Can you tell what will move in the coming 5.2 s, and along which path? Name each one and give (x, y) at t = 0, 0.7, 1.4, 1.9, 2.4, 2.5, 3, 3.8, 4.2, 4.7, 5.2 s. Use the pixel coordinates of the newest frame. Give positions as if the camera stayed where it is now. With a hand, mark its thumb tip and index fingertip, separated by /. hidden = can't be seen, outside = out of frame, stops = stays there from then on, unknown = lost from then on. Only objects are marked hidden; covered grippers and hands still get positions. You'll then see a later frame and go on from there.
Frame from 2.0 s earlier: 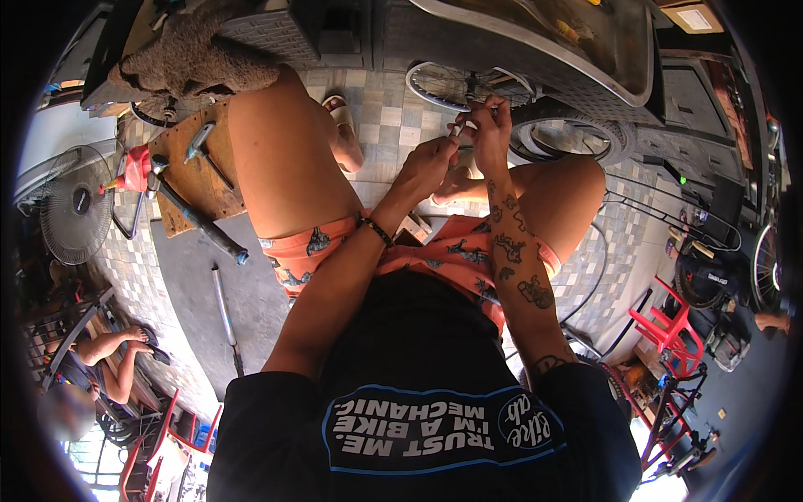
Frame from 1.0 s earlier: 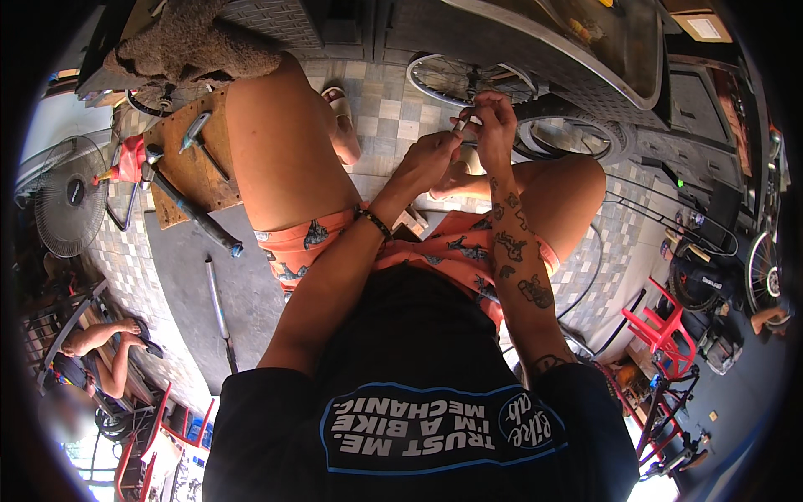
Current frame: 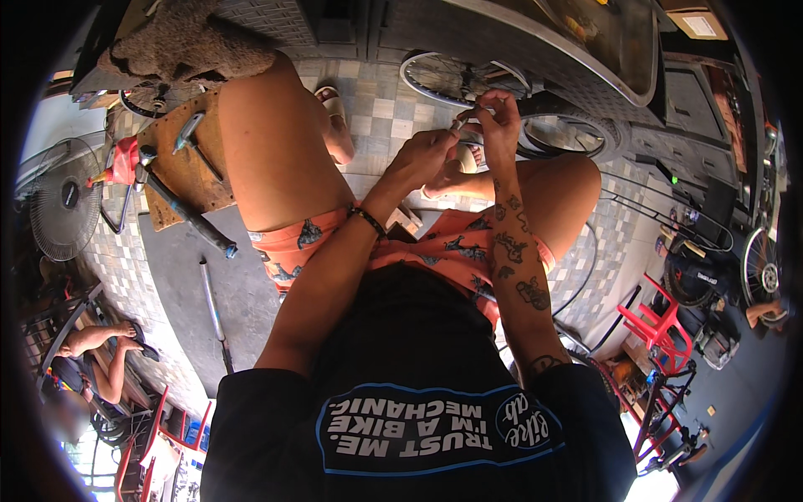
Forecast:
metal air blow gun with hose: (454, 128) (455, 127) (448, 120) (436, 110) (434, 114) (436, 114) (471, 131) (474, 141) stops
small dark metal bike part: (474, 118) (474, 119) (481, 114) (465, 136) (468, 139) (469, 139) (490, 124) (500, 127) stops
left hand: (456, 133)/(449, 156) (456, 132)/(449, 156) (451, 125)/(444, 149) (448, 131)/(454, 131) (445, 138)/(455, 131) (449, 139)/(458, 133) (466, 136)/(457, 166) (468, 147)/(453, 178) (467, 152)/(459, 177) (468, 149)/(455, 178) (467, 146)/(452, 178)
right hand: (477, 109)/(483, 96) (477, 110)/(480, 102) (483, 109)/(490, 96) (460, 132)/(468, 115) (465, 138)/(471, 119) (465, 138)/(473, 120) (492, 124)/(506, 112) (493, 128)/(519, 108) stops

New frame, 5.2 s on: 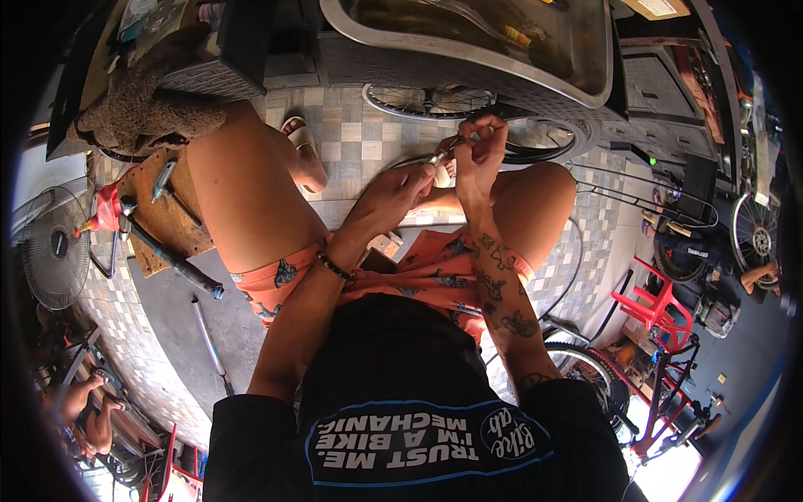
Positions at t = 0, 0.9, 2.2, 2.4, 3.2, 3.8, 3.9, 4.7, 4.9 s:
metal air blow gun with hose: (435, 161) (395, 139) (404, 152) (424, 169) (433, 165) (418, 174) (282, 162) (222, 104) (222, 104)
small dark metal bike part: (462, 141) (422, 152) (438, 147) (449, 138) (458, 140) (450, 152) (447, 156) (424, 190) hidden
left hand: (430, 166)/(419, 199) (414, 153)/(412, 157) (425, 170)/(416, 165) (440, 177)/(435, 178) (433, 174)/(422, 203) (425, 192)/(417, 172) (321, 168)/(308, 141) (376, 182)/(413, 183) (364, 166)/(403, 162)
right hand: (455, 144)/(476, 121) (419, 160)/(424, 143) (435, 148)/(438, 135) (451, 139)/(457, 128) (458, 138)/(466, 122) (487, 144)/(499, 132) (523, 161)/(532, 148) (433, 199)/(441, 170) (431, 184)/(435, 157)

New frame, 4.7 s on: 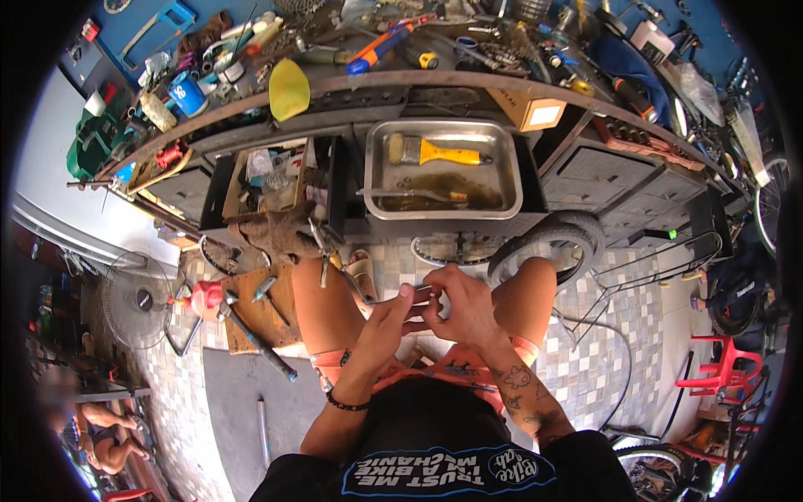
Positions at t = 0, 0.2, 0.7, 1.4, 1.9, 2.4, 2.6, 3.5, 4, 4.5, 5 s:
blue and orange hand tool: (380, 48) (380, 48) (380, 48) (380, 48) (380, 48) outside (599, 40) hidden hidden hidden hidden
small red and white tool: (414, 21) (414, 21) (414, 21) (414, 21) (414, 21) (414, 21) (414, 21) outside hidden hidden hidden
left hand: (398, 284)/(426, 292) (390, 273)/(417, 278) (385, 268)/(414, 275) (360, 278)/(382, 273) (322, 278)/(342, 267) (253, 256)/(290, 243) (235, 247)/(270, 239) (368, 321)/(381, 298) (359, 311)/(370, 296) (386, 282)/(391, 262) (378, 198)/(380, 190)
right hand: (437, 299)/(433, 277) (435, 290)/(429, 271) (423, 278)/(418, 260) (363, 32)/(364, 18) (405, 22)/(382, 17) (505, 12)/outside (600, 49)/(578, 28) outside (437, 20)/(440, 8) (402, 51)/(405, 31) (415, 175)/(409, 170)

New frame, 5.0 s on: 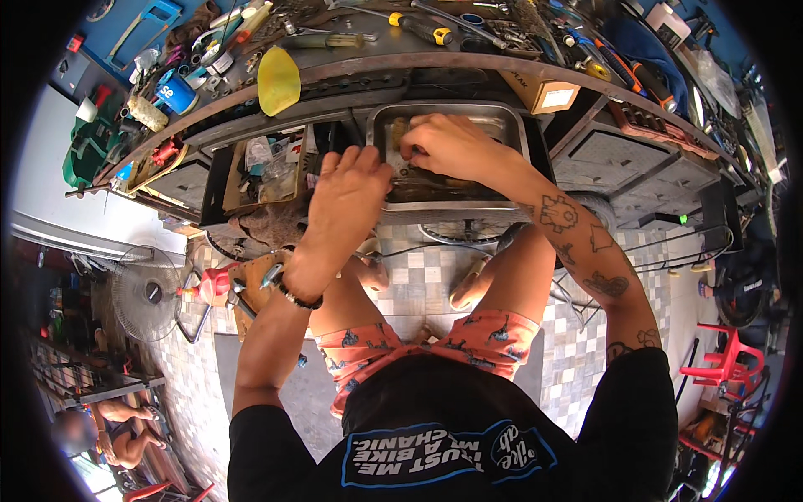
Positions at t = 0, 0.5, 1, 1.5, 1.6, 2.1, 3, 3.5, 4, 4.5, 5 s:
clear toothbrush: (417, 182) (401, 182) (438, 161) (431, 176) (428, 174) (447, 162) (421, 176) (441, 163) stops
small metal ring: hidden (418, 161) (469, 150) (481, 146) (478, 146) (473, 150) (477, 142) (473, 151) (473, 152) (475, 150) (477, 143)
left hand: (380, 186)/(383, 177) (350, 184)/(368, 170) (401, 182)/(408, 168) (387, 193)/(398, 180) (391, 189)/(402, 175) (412, 182)/(420, 169) (394, 188)/(399, 179) (405, 179)/(413, 167) (408, 180)/(415, 168) (406, 184)/(412, 174) (408, 184)/(412, 174)
right hand: (419, 159)/(413, 154) (426, 165)/(423, 157) (474, 144)/(491, 140) (486, 142)/(501, 133) (483, 144)/(497, 134) (480, 146)/(492, 136) (491, 139)/(482, 129) (478, 150)/(479, 136) (477, 149)/(494, 140) (482, 149)/(494, 139) (484, 142)/(484, 139)

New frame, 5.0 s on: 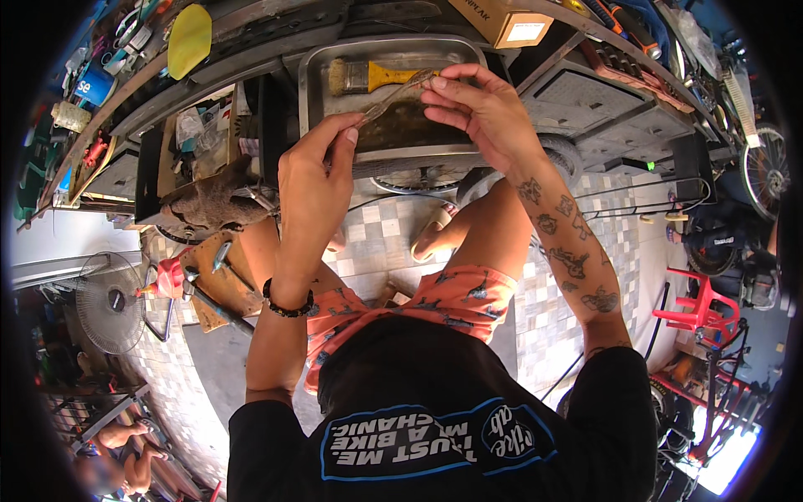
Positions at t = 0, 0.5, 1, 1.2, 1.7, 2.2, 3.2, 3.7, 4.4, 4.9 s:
clear toothbrush: (383, 105) (385, 102) (390, 105) (361, 98) (389, 107) (353, 128) (365, 130) (377, 143) (298, 112) (297, 118)
small metal ring: (432, 80) (433, 79) (432, 86) (443, 84) (432, 91) (450, 110) outside hidden hidden hidden
small metal ring: hidden hidden hidden hidden hidden hidden hidden hidden (358, 105) (348, 121)
left hand: (351, 133)/(356, 121) (351, 131)/(360, 115) (352, 131)/(359, 119) (328, 129)/(334, 115) (350, 131)/(357, 116) (318, 151)/(325, 135) (331, 163)/(336, 148) (339, 175)/(344, 160) (267, 139)/(268, 132) (270, 140)/(271, 136)
right hand: (440, 79)/(440, 76) (441, 81)/(434, 70) (441, 85)/(441, 76) (450, 85)/(445, 75) (440, 90)/(438, 76) (451, 104)/(446, 88) outside outside (364, 110)/(367, 104) (355, 128)/(356, 120)

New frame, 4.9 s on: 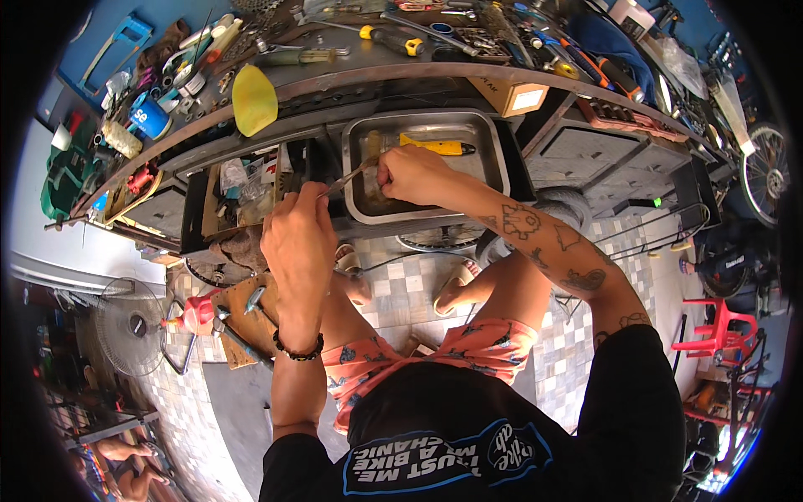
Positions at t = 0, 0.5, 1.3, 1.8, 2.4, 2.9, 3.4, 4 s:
clear toothbrush: (343, 181) (372, 186) (398, 192) (421, 179) (394, 188) (415, 177) stops
small metal ring: (381, 184) (428, 155) (460, 149) (451, 160) (456, 158) (450, 164) (451, 150) (450, 156)
left hand: (319, 198)/(320, 194) (345, 199)/(347, 193) (375, 207)/(379, 199) (393, 199)/(396, 190) (370, 203)/(375, 195) (389, 197)/(395, 187) (384, 195)/(389, 185) (380, 197)/(387, 186)
right hand: (387, 191)/(388, 184) (425, 160)/(428, 150) (463, 148)/(473, 142) (458, 155)/(466, 148) (460, 158)/(454, 149) (454, 164)/(453, 151) (457, 153)/(450, 150) (457, 155)/(454, 147)

